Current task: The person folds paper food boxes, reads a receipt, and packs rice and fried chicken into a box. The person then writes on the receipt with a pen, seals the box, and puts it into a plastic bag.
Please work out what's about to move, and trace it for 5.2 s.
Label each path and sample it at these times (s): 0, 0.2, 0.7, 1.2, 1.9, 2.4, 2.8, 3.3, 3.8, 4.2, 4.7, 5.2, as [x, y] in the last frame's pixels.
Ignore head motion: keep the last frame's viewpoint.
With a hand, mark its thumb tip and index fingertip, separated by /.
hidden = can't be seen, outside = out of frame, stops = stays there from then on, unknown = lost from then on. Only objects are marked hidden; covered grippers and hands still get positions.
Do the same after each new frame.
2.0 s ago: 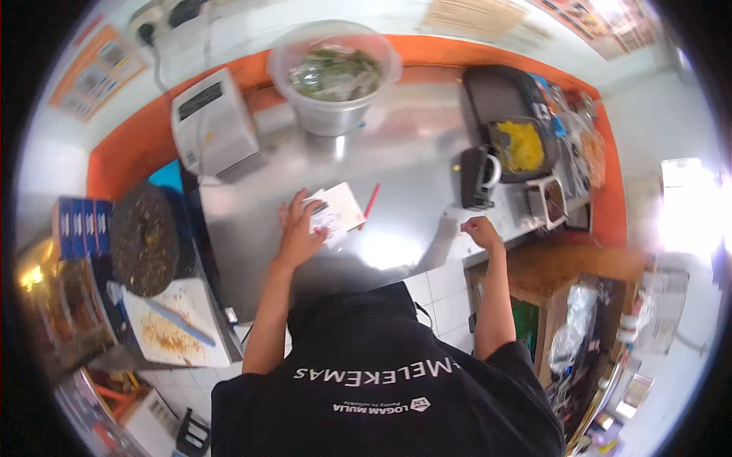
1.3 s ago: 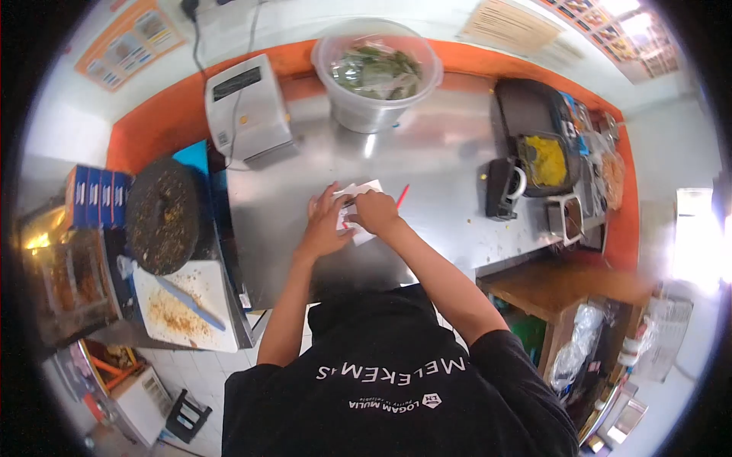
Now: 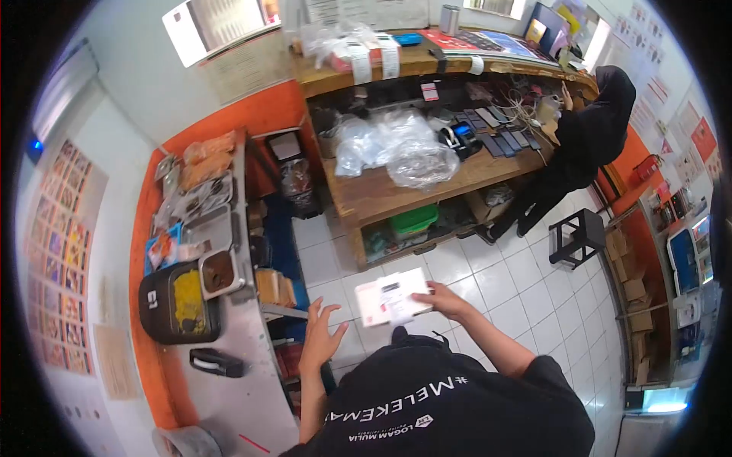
white and red paper food box with label: [392, 297] [454, 253] [427, 158] [417, 139] [426, 142] [426, 142] [426, 142] [426, 142] [426, 142] [426, 142] [411, 143] [409, 120]
clear plastic bag: [421, 163] [421, 163] [425, 142] [425, 132] [426, 142] [423, 144] [424, 144] [432, 138] [441, 125] [441, 125] [411, 142] [412, 116]
left hand: [347, 327]/[339, 308] [393, 264]/[392, 248] [405, 166]/[401, 153] [397, 147]/[395, 129] [395, 154]/[397, 140] [400, 160]/[396, 151] [403, 159]/[400, 155] [410, 142]/[405, 140] [483, 149]/[485, 154] [481, 147]/[483, 147] [394, 145]/[385, 136] [389, 112]/[387, 108]
right hand: [412, 297]/[416, 289] [471, 254]/[474, 256] [434, 160]/[447, 151] [435, 146]/[434, 143] [489, 129]/[492, 139] [487, 126]/[490, 136] [491, 133]/[494, 141] [504, 150]/[501, 151] [514, 187]/[512, 209] [512, 182]/[505, 201] [433, 140]/[434, 126] [443, 117]/[440, 112]

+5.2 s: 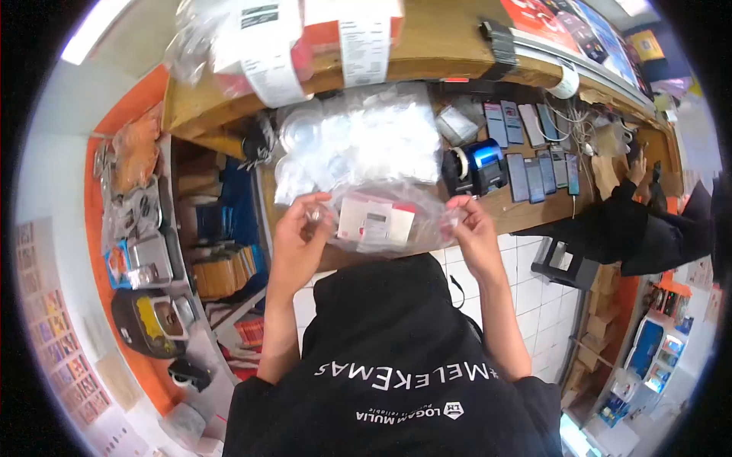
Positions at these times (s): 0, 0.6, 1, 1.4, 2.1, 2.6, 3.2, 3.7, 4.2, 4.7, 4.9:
white and red paper food box with label: [376, 223] [379, 214] [379, 215] [374, 208] [378, 204] [385, 211] [365, 216] [382, 223] [393, 214] [386, 209] [385, 213]
clear plastic bag: [383, 218] [392, 220] [400, 219] [376, 206] [373, 201] [373, 218] [360, 223] [383, 228] [397, 217] [379, 216] [376, 223]
small red and white sticker: [456, 80] [456, 80] [456, 80] hidden hidden hidden hidden hidden hidden [449, 97] [450, 95]
left hand: [331, 221]/[330, 199] [342, 249]/[321, 181] [371, 220]/[374, 200] [338, 212]/[325, 171] [382, 230]/[380, 202] [376, 214]/[378, 200] [386, 232]/[373, 197] [385, 231]/[381, 212] [389, 217]/[384, 204] [381, 220]/[379, 214] [375, 234]/[374, 224]
right hand: [448, 222]/[448, 206] [436, 235]/[436, 194] [442, 194]/[437, 197] [447, 217]/[441, 175] [363, 208]/[366, 193] [414, 170]/[406, 160] [385, 216]/[384, 212] [459, 127]/[458, 126] [466, 121]/[468, 120] [452, 97]/[449, 92] [452, 98]/[450, 89]

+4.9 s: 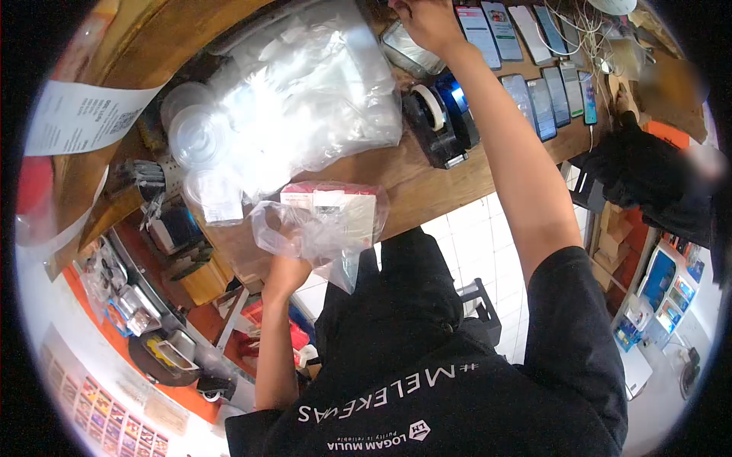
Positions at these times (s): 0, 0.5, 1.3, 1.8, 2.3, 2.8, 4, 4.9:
white and red paper food box with label: [328, 215] [328, 216] [337, 223] [334, 227] [335, 228] [336, 214] [335, 227] [337, 229]
clear plastic bag: [321, 228] [309, 230] [315, 234] [316, 226] [317, 227] [331, 214] [340, 218] [343, 218]
small red and white sticker: [396, 5] [343, 224] hidden hidden hidden hidden hidden hidden
left hand: [321, 249]/[318, 233] [311, 244]/[307, 225] [319, 245]/[303, 219] [309, 238]/[307, 226] [308, 247]/[306, 246] [319, 234]/[315, 219] [325, 234]/[318, 227] [328, 238]/[325, 226]
right hand: [398, 9]/outside [333, 220]/[330, 216] [333, 230]/[329, 222] [330, 251]/[327, 242] [319, 244]/[312, 217] [333, 232]/[331, 202] [339, 235]/[338, 217] [337, 238]/[333, 220]

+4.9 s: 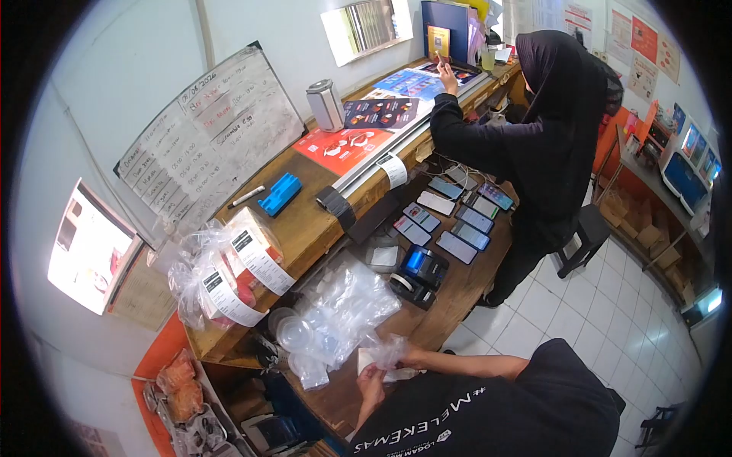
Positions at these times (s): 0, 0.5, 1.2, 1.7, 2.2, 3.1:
short white printed receipt: [393, 171] [393, 171] [393, 171] [391, 173] [443, 310] [445, 316]
left hand: [381, 369]/[377, 362] [378, 366]/[375, 363] [372, 361]/[361, 359] [367, 375]/[358, 376] [444, 308]/[438, 303] [439, 304]/[441, 301]
right hand: [382, 361]/[378, 354] [384, 367]/[387, 364] [399, 366]/[388, 363] [402, 179]/[404, 169] [443, 301]/[438, 298] [460, 313]/[463, 314]

